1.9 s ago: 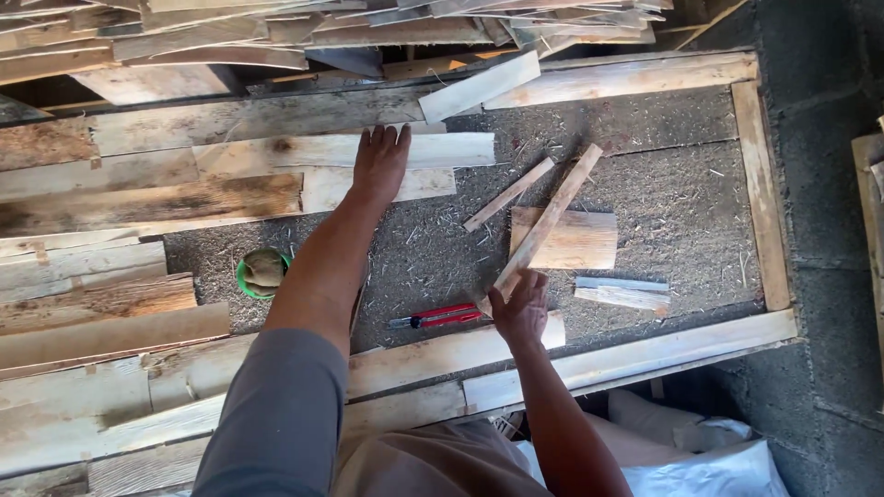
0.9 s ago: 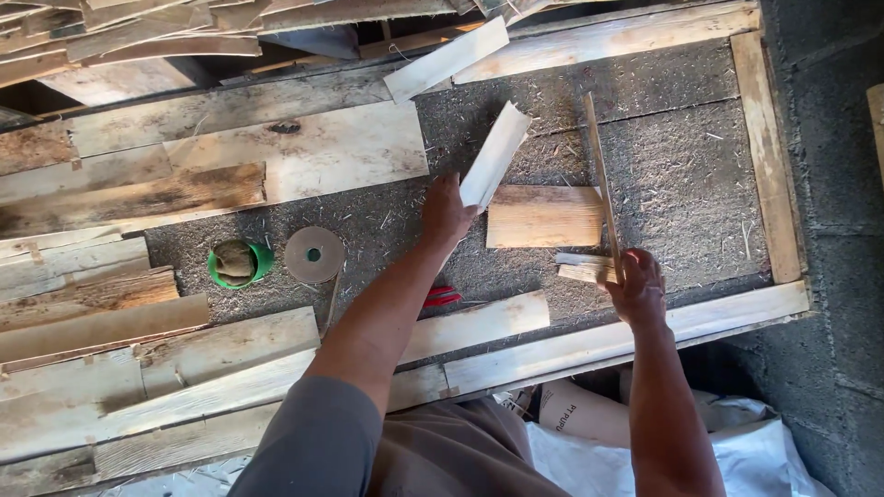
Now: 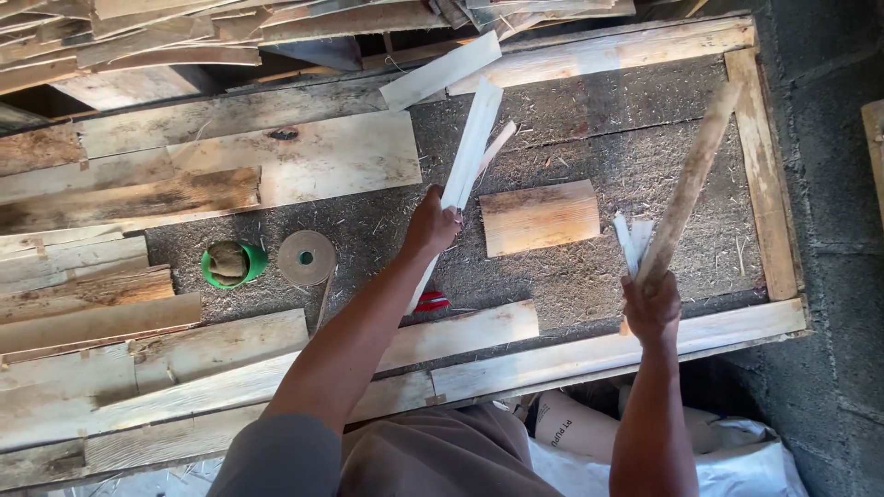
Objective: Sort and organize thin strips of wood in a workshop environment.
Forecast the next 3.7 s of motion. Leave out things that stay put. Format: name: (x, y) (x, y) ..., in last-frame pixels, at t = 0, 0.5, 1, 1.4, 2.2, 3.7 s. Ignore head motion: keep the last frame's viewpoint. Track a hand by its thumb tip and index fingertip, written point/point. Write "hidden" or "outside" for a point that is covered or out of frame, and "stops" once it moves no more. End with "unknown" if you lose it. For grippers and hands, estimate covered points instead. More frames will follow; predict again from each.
long narrow wooden stick: (687, 186) (425, 148) (341, 100) (340, 56) (315, 236) (394, 306)
long white veneer strip: (460, 179) (415, 192) (373, 255) (376, 264) (380, 294) hidden
thin pinkish wood sliver: (490, 152) (423, 174) (350, 199) (337, 199) (332, 225) hidden
left hand: (458, 214)/(444, 196) (456, 221)/(448, 227) (395, 252)/(391, 249) (391, 258)/(392, 255) (364, 277)/(392, 269) (211, 410)/(248, 406)
right hand: (620, 279)/(635, 279) (463, 260)/(459, 246) (457, 135)/(447, 132) (454, 87)/(432, 62) (396, 309)/(408, 270) (419, 401)/(408, 391)

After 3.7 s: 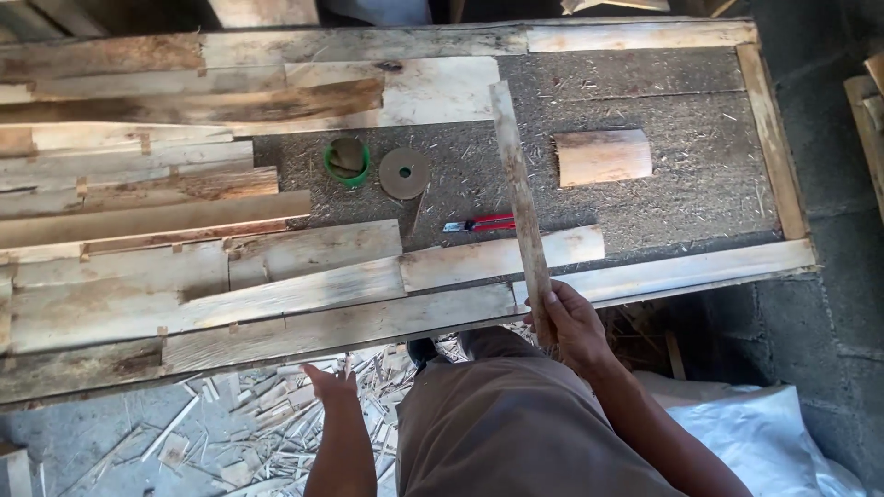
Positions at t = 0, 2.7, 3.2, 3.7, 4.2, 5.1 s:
long dark brown veneer strip: (186, 106) (186, 106) (185, 66) (175, 35) (42, 309) outside
left hand: (297, 367)/(323, 373) (308, 98)/(316, 114) (343, 83)/(342, 96) (301, 59)/(303, 76) (257, 265)/(251, 265) outside

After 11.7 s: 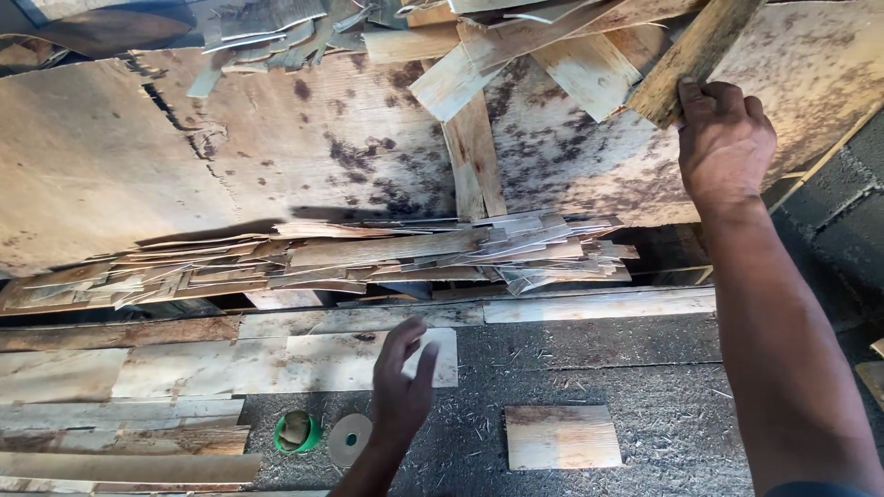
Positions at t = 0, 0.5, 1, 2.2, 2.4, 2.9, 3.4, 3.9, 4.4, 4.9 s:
bunch of pale and brown veneer pieces: (588, 72) (588, 72) (566, 70) (575, 237) (573, 252) (530, 296) (498, 377) (496, 408) (502, 422) (478, 410)
left hand: (433, 345)/(425, 327) (580, 104)/(565, 97) (568, 106)/(552, 89) (564, 373)/(553, 327) (554, 403)/(546, 352) (502, 444)/(500, 393) outside/(467, 477) outside/(410, 476) (356, 487)/(358, 476) outside/(346, 487)
right hand: (689, 121)/(690, 87) (658, 116)/(685, 63) (669, 111)/(686, 69) (649, 148)/(675, 102) (647, 154)/(679, 101) (614, 222)/(632, 201) (502, 409)/(494, 400) (493, 438)/(486, 422) (483, 450)/(485, 430) (464, 441)/(461, 417)

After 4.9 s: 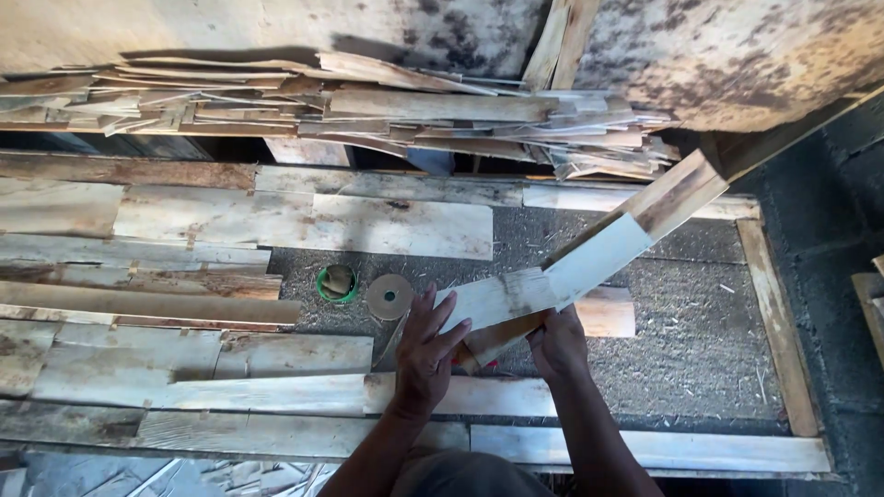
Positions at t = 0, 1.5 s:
bunch of pale and brown veneer pieces: (587, 265) (565, 246)
left hand: (453, 332)/(467, 319) (480, 351)/(472, 320)

